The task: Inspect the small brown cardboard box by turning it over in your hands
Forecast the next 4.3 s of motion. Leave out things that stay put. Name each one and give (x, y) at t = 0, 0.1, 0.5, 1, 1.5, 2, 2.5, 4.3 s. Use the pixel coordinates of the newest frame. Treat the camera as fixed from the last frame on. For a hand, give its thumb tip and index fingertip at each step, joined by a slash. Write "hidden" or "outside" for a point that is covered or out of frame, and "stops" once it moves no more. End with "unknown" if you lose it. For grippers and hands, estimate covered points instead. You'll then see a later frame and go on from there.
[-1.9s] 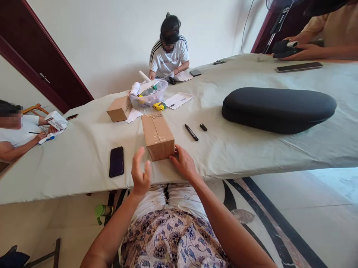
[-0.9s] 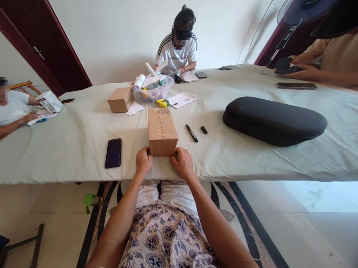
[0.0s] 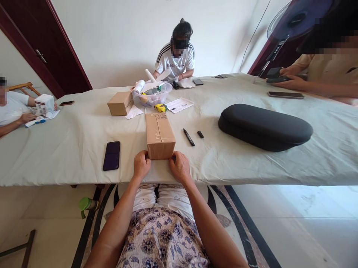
left hand: (146, 159)/(149, 155) (146, 159)/(149, 155) (147, 159)/(150, 154) (155, 159)/(152, 151) (160, 160)/(146, 149) (157, 155)/(144, 147) (142, 152)/(134, 141) (141, 145)/(136, 137)
right hand: (173, 159)/(171, 157) (173, 160)/(171, 157) (173, 159)/(171, 157) (175, 155)/(176, 152) (172, 157)/(178, 151) (171, 153)/(177, 148) (162, 163)/(169, 148) (185, 132)/(183, 126)

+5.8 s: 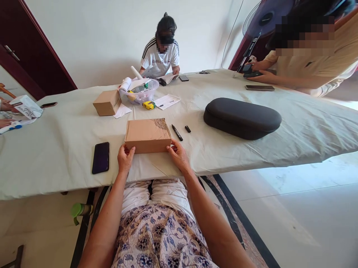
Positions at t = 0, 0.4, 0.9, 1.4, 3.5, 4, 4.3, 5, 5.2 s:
small brown taped cardboard box with a printed corner pattern: (148, 136) (148, 136) (148, 136) (150, 136) (137, 138) (143, 132) (148, 128) (148, 124) (144, 126)
left hand: (134, 147)/(129, 145) (134, 147)/(129, 146) (134, 148)/(129, 148) (131, 148)/(129, 146) (131, 148)/(111, 138) (134, 129)/(123, 115) (140, 121)/(132, 108) (150, 143)/(133, 128) (154, 151)/(133, 134)
right hand: (168, 147)/(167, 139) (168, 147)/(167, 140) (169, 149)/(168, 140) (171, 148)/(173, 135) (158, 152)/(167, 140) (154, 154)/(167, 140) (153, 153)/(169, 139) (162, 144)/(165, 138) (160, 145)/(164, 139)

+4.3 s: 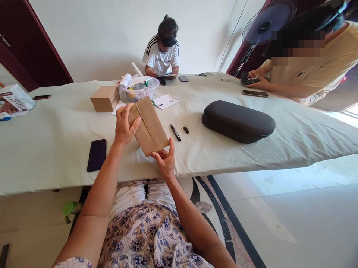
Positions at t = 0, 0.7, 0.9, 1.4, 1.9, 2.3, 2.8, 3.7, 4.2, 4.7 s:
small brown taped cardboard box with a printed corner pattern: (148, 127) (148, 122) (144, 124) (146, 125) (146, 126) (147, 126) (144, 118) (147, 122) stops
left hand: (141, 119)/(133, 104) (149, 142)/(133, 126) (153, 150)/(131, 132) (147, 151)/(130, 135) (146, 151)/(131, 135) (146, 152)/(131, 137) (145, 145)/(130, 131) (147, 146)/(134, 134) stops
right hand: (152, 152)/(168, 138) (161, 143)/(164, 137) (159, 144)/(163, 138) (156, 147)/(159, 142) (157, 146)/(159, 142) (158, 148)/(159, 144) (156, 140)/(158, 138) stops

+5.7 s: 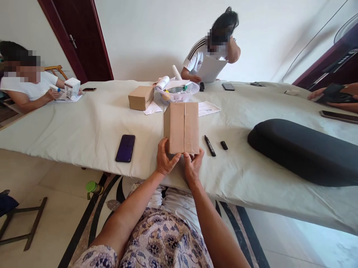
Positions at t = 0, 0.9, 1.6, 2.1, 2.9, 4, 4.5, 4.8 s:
small brown taped cardboard box with a printed corner pattern: (182, 129) (179, 132) (176, 129) (175, 129) (176, 128) (178, 129) (180, 130) (182, 129)
left hand: (179, 154)/(167, 139) (168, 144)/(164, 137) (166, 151)/(162, 137) (165, 146)/(163, 139) (176, 147)/(162, 133) (174, 147)/(154, 132) (176, 150)/(155, 134) unknown
right hand: (185, 153)/(193, 147) (190, 148)/(189, 143) (184, 155)/(183, 145) (189, 150)/(185, 148) (181, 149)/(188, 145) (179, 153)/(176, 148) (178, 153)/(173, 150) (178, 154)/(172, 150)

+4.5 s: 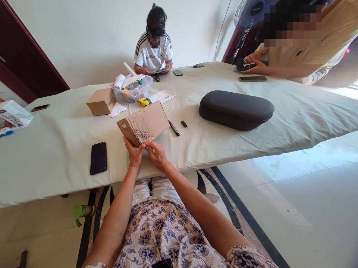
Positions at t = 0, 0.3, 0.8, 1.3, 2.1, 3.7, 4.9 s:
small brown taped cardboard box with a printed corner pattern: (143, 125) (143, 124) (145, 126) (146, 128) (147, 131) stops
right hand: (147, 147)/(142, 145) (147, 147)/(142, 146) (151, 140)/(155, 132) (173, 133)/(170, 132) (176, 134)/(173, 139) (168, 135)/(168, 129) (161, 136)/(159, 128)

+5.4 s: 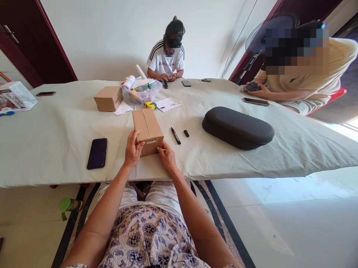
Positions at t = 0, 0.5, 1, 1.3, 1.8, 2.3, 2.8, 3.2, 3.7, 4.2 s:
small brown taped cardboard box with a printed corner pattern: (147, 132) (138, 132) (141, 132) (147, 133) (147, 134) (145, 134) (144, 135) (141, 133) stops
left hand: (144, 143)/(140, 132) (136, 146)/(127, 135) (134, 148)/(125, 139) (137, 149)/(130, 142) (137, 150)/(133, 144) (136, 150)/(131, 141) (134, 149)/(131, 142) (132, 147)/(132, 145) (131, 147)/(131, 143) (130, 147)/(129, 142)
right hand: (159, 148)/(157, 140) (157, 149)/(154, 142) (158, 150)/(158, 141) (161, 148)/(163, 140) (161, 148)/(161, 144) (158, 151)/(158, 145) (157, 151)/(157, 152) (158, 151)/(159, 147) (156, 152)/(158, 148) (154, 153)/(157, 144)

